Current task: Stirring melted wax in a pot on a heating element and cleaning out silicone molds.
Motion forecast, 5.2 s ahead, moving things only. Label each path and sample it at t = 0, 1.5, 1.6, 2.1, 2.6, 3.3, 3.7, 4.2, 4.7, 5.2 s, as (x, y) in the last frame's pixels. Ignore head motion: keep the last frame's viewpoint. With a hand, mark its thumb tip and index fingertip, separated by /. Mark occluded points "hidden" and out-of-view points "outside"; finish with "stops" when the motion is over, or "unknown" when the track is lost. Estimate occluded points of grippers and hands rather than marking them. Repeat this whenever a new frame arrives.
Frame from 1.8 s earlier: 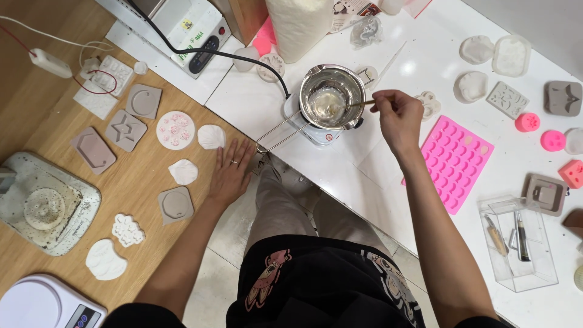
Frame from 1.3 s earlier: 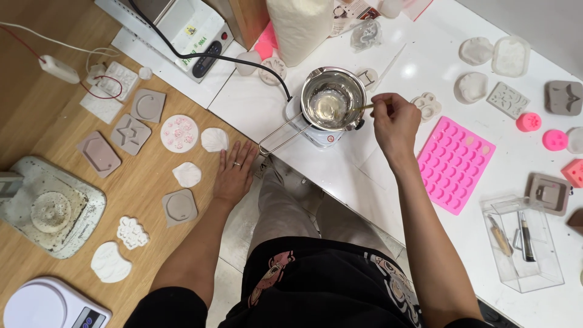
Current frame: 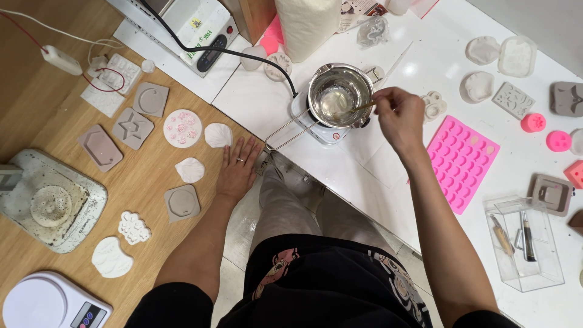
gold stirring spoon: (359, 108) (347, 105) (358, 106) (360, 103) (353, 106) (357, 94) (361, 95) (358, 82) stops
left hand: (253, 167)/(261, 143) (252, 167)/(260, 143) (252, 167)/(260, 144) (252, 167)/(260, 144) (252, 166)/(261, 144) (252, 165)/(257, 139) (252, 165)/(258, 139) (252, 163)/(256, 137) (250, 167)/(245, 166) (281, 154)/(278, 151)
right hand: (381, 101)/(372, 98) (370, 97)/(361, 95) (381, 96)/(370, 94) (376, 96)/(368, 96) (380, 98)/(371, 94) (375, 84)/(385, 78) (383, 81)/(386, 81) (482, 125)/(497, 114) (580, 282)/outside (579, 247)/outside

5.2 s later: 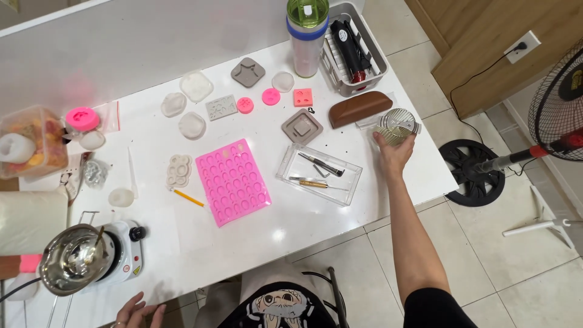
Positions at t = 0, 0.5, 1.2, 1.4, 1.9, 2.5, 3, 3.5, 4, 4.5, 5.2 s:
gold stirring spoon: (97, 241) (97, 241) (97, 241) (97, 241) (97, 241) (97, 241) (97, 241) (97, 241) (96, 252) (92, 267) (102, 257)
ribbed glass jar with metal wick holder: (396, 128) (383, 124) (250, 190) (220, 204) (168, 213) (149, 188) (158, 184) (136, 199) stops
left hand: (163, 309)/(155, 312) (169, 303)/(161, 304) (157, 318)/(155, 320) outside outside outside (132, 305)/(97, 303) (139, 292)/(107, 290) (143, 291)/(112, 289) (146, 290)/(118, 288) (147, 290)/(118, 287)
right hand: (374, 133)/(406, 127) (364, 134)/(392, 118) (254, 205)/(272, 165) (235, 219)/(243, 177) (183, 229)/(187, 190) (157, 206)/(159, 175) (162, 204)/(179, 179) (164, 209)/(168, 197) (120, 237)/(111, 234) (121, 243)/(110, 249) (130, 234)/(121, 240)

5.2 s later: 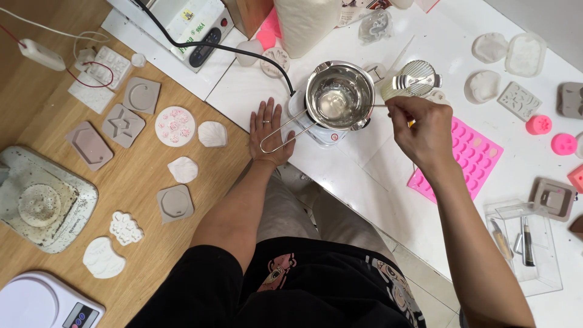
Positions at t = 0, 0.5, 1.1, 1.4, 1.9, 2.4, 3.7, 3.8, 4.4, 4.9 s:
gold stirring spoon: (373, 106) (363, 109) (364, 115) (368, 109) (357, 109) (364, 108) (354, 103) (362, 96) (362, 100) (358, 99)
right hand: (396, 108)/(387, 105) (376, 113)/(368, 109) (390, 117)/(381, 113) (393, 115)/(383, 111) (381, 114)/(371, 109) (391, 111)/(380, 108) (385, 100)/(374, 97) (396, 96)/(385, 92) (395, 95)/(383, 92) (389, 99)/(378, 96)

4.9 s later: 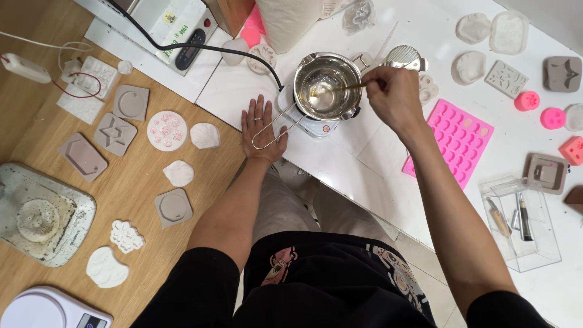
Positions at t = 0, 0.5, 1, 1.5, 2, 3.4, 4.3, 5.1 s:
gold stirring spoon: (344, 88) (351, 80) (352, 79) (357, 82) (354, 83) (348, 81) (359, 88) (358, 97)
right hand: (374, 86)/(364, 83) (381, 81)/(366, 74) (382, 81)/(371, 76) (379, 88)/(372, 85) (384, 87)/(373, 83) (376, 82)/(367, 84) (382, 88)/(375, 91) (386, 94)/(376, 92)

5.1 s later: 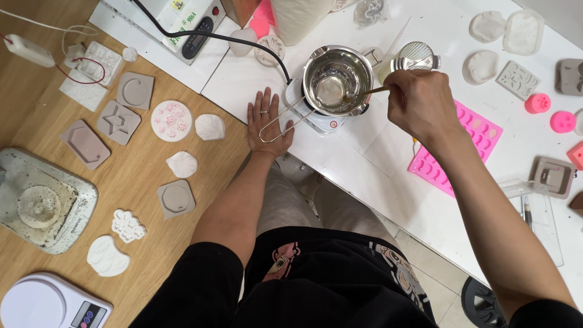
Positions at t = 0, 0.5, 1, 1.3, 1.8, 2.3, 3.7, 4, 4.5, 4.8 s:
gold stirring spoon: (370, 92) (369, 85) (361, 80) (355, 84) (353, 86) (364, 85) (364, 107) (352, 101) (337, 84) (343, 77)
steel melting pot with wire handle: (337, 80) (337, 80) (337, 80) (337, 80) (334, 81) (328, 85) (330, 91) (326, 88) (319, 81) (319, 80)
left hand: (291, 124)/(276, 97) (291, 124)/(277, 97) (291, 123)/(276, 96) (266, 123)/(262, 102) (280, 94)/(286, 117) (287, 116)/(302, 128) (288, 137)/(302, 149) (286, 134)/(303, 145) (286, 122)/(305, 130) (288, 120)/(306, 130)
right hand: (399, 90)/(388, 88) (400, 81)/(390, 83) (395, 82)/(386, 79) (382, 90)/(380, 85) (381, 96)/(377, 98) (394, 89)/(388, 92) (396, 110)/(388, 110) (386, 104)/(378, 105) (366, 87)/(360, 88) (371, 75)/(367, 76)

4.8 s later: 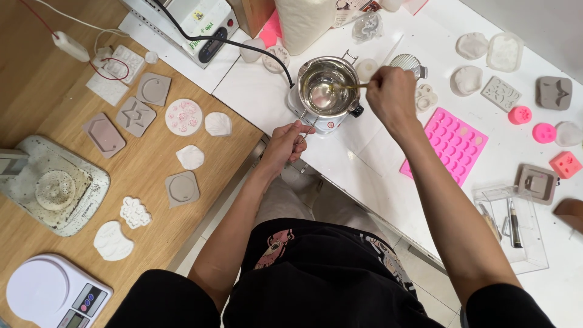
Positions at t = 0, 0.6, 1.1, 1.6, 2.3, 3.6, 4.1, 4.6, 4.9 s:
gold stirring spoon: (349, 87) (347, 99) (351, 90) (342, 88) (337, 96) (339, 82) (342, 95) (340, 81) (342, 81)
right hand: (373, 84)/(371, 86) (364, 91)/(362, 93) (375, 85)/(373, 85) (361, 92)/(358, 90) (358, 97)/(357, 97) (359, 82)/(358, 82) (362, 88)/(362, 87) (365, 81)/(360, 79) (364, 79)/(359, 79)

